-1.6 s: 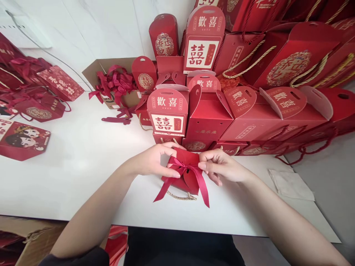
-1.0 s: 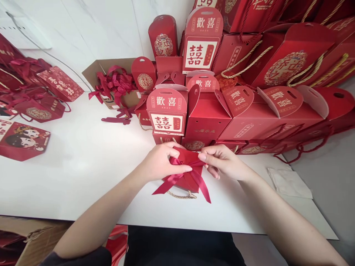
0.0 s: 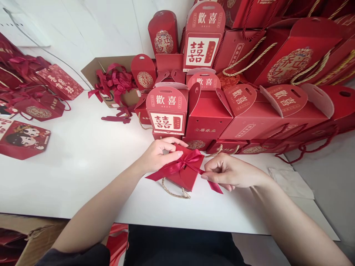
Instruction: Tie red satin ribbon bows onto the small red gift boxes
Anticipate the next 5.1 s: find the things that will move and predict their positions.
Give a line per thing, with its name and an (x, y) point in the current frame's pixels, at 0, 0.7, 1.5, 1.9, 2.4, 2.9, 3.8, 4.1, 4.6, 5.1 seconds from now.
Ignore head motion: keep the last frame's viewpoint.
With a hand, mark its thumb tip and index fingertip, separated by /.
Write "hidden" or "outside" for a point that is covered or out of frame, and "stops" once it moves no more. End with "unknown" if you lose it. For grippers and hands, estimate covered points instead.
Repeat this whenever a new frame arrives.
left hand: (184, 153)/(170, 164) (183, 162)/(170, 165) (181, 153)/(173, 160) (182, 152)/(174, 159) (182, 167)/(178, 159) (179, 168)/(180, 164) (182, 158)/(178, 162) (180, 161)/(173, 167) (177, 160)/(171, 169) (181, 161)/(172, 166)
right hand: (200, 179)/(219, 186) (203, 153)/(197, 151) (202, 167)/(212, 172) (202, 167)/(211, 171) (200, 161)/(199, 164) (197, 156)/(197, 165) (195, 157)/(196, 165) (196, 157)/(202, 168) (195, 157)/(204, 168) (192, 157)/(198, 165)

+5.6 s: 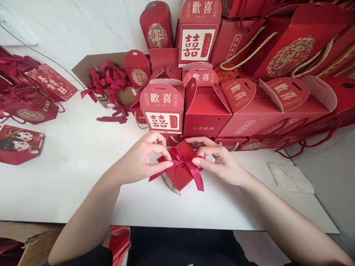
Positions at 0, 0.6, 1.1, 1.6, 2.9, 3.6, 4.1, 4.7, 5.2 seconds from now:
left hand: (173, 163)/(170, 165) (168, 165)/(150, 171) (159, 175)/(141, 175) (155, 184)/(143, 182) (169, 167)/(161, 175) (168, 173)/(155, 179) (167, 173)/(155, 177) (159, 167)/(164, 174) (168, 170)/(154, 180)
right hand: (193, 160)/(200, 169) (193, 155)/(203, 169) (194, 155)/(200, 167) (192, 159)/(200, 171) (191, 150)/(195, 160) (192, 150)/(199, 159) (194, 153)/(199, 164) (192, 155)/(201, 163) (191, 155)/(199, 163)

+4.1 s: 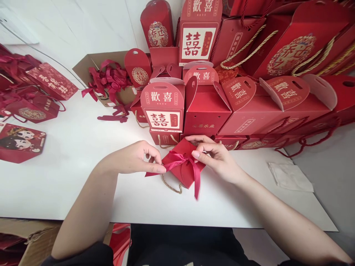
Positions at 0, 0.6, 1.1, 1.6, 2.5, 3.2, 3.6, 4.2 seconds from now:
left hand: (167, 171)/(156, 175) (159, 165)/(164, 172) (169, 168)/(155, 178) (166, 173)/(156, 177) (186, 171)/(167, 164) (177, 171)/(164, 166) (176, 155)/(163, 162) (178, 154)/(163, 160)
right hand: (193, 151)/(199, 162) (192, 154)/(201, 161) (191, 153)/(199, 161) (195, 146)/(199, 157) (192, 151)/(199, 162) (201, 154)/(209, 169) (199, 171)/(212, 183) (208, 176)/(217, 183)

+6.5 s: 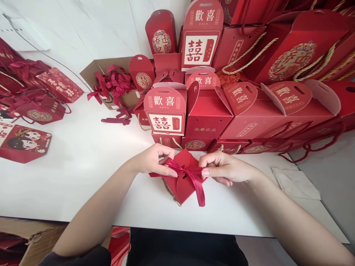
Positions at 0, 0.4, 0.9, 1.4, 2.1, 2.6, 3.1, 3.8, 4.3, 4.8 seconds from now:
small red gift box with satin ribbon bow: (183, 177) (183, 178) (185, 180) (179, 180) (162, 177) (169, 180) (169, 173) (103, 177) (51, 165) (7, 154)
left hand: (178, 176)/(164, 166) (177, 176)/(163, 164) (188, 167)/(163, 164) (171, 166)/(156, 168) (175, 162)/(154, 158) (174, 169)/(155, 160) (169, 160)/(164, 144) (114, 168)/(99, 150) unknown
right hand: (201, 174)/(204, 177) (202, 172)/(204, 175) (204, 165)/(205, 177) (212, 160)/(211, 166) (180, 206)/(163, 201) (202, 191)/(192, 195) (187, 219)/(180, 220) (197, 207)/(198, 211) (193, 205)/(196, 212) (192, 204)/(193, 211)

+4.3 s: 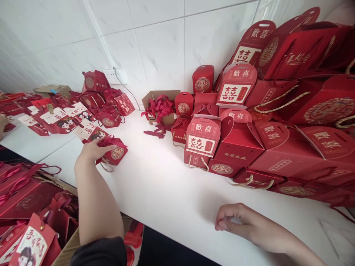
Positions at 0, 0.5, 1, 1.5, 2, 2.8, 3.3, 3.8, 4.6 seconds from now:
small red gift box with satin ribbon bow: (119, 154) (97, 142) (90, 138) stops
pinkish-red gable box with cream double-happiness label: (202, 140) (202, 140) (202, 140) (203, 138) (202, 183) (199, 183) (200, 184) (203, 183) (197, 180)
right hand: (219, 222)/(220, 232) (217, 220)/(217, 230) (216, 217)/(214, 224) (231, 192)/(222, 194) (215, 191)/(209, 196) (217, 187)/(215, 184) (199, 196)/(202, 178) (209, 189)/(209, 182) (223, 196)/(233, 208)

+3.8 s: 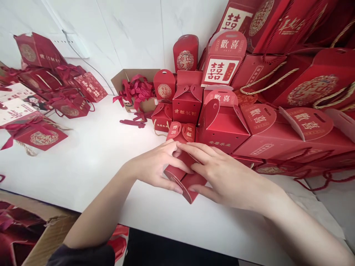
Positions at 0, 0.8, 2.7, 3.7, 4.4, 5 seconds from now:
pinkish-red gable box with cream double-happiness label: (186, 177) (179, 176) (180, 180) (176, 175) stops
red candy packet with cartoon face: hidden hidden hidden (210, 182) (212, 187) (216, 190)
left hand: (181, 197)/(191, 175) (166, 193)/(165, 164) (165, 181)/(165, 159) stops
right hand: (193, 185)/(192, 176) (207, 192)/(217, 205) unknown

